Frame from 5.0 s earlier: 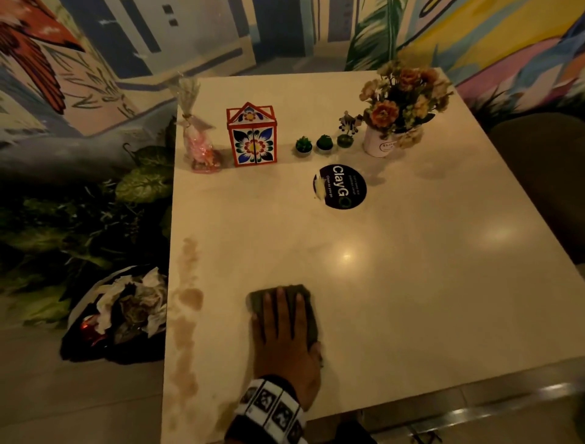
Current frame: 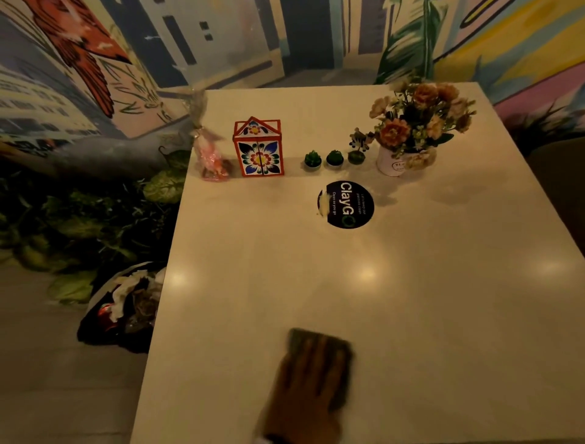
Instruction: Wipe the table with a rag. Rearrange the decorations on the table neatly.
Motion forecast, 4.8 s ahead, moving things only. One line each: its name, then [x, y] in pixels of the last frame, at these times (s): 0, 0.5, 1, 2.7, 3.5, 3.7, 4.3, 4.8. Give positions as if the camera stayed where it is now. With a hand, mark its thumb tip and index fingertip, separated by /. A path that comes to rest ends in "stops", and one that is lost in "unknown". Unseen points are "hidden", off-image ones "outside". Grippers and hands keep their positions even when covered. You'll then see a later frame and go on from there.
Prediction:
white pot of orange flowers: [416, 128] [416, 128] [416, 128] [416, 128] [411, 127] [410, 127] [440, 135] [482, 167]

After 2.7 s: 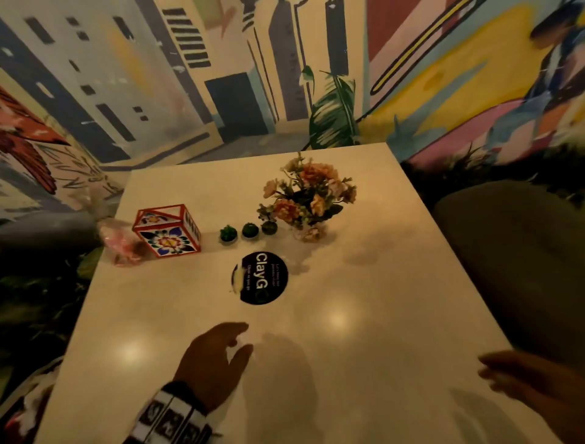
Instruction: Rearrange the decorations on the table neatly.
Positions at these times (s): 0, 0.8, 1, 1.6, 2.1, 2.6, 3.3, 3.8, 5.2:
white pot of orange flowers: [308, 198] [307, 200] [307, 200] [330, 208] [368, 238] [368, 244] [371, 243] stops

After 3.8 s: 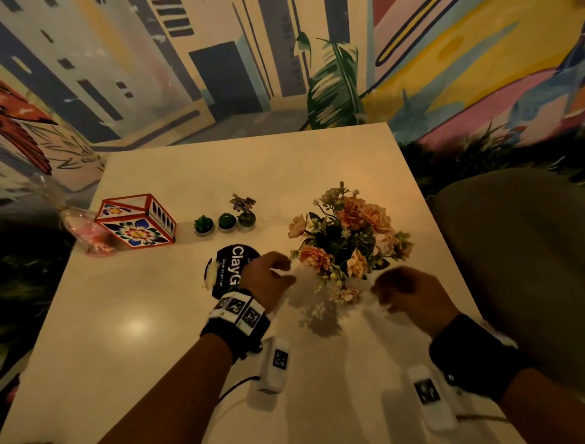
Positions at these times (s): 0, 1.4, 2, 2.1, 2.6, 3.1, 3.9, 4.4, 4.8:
small round green succulent: [227, 222] [225, 229] [254, 268] stops
tiny potted flowering plant: [245, 212] [245, 223] [288, 263] [289, 263] [286, 260] [285, 260] [273, 257] stops
left hand: [294, 276]/[289, 264] [227, 230]/[226, 212] [258, 272]/[258, 261] stops
right hand: [377, 294]/[376, 285] [239, 233]/[249, 215] [271, 274]/[288, 260] [275, 273]/[293, 258] stops

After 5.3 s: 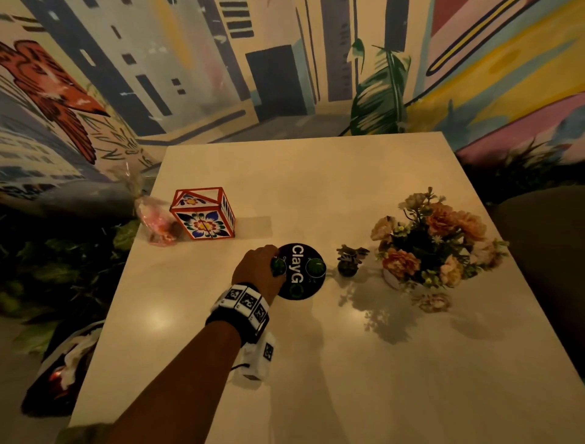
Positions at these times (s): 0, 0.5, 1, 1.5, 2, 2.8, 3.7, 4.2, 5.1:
red floral painted box: [203, 214] [203, 214] [203, 214] [206, 216] [227, 252] [226, 256] stops

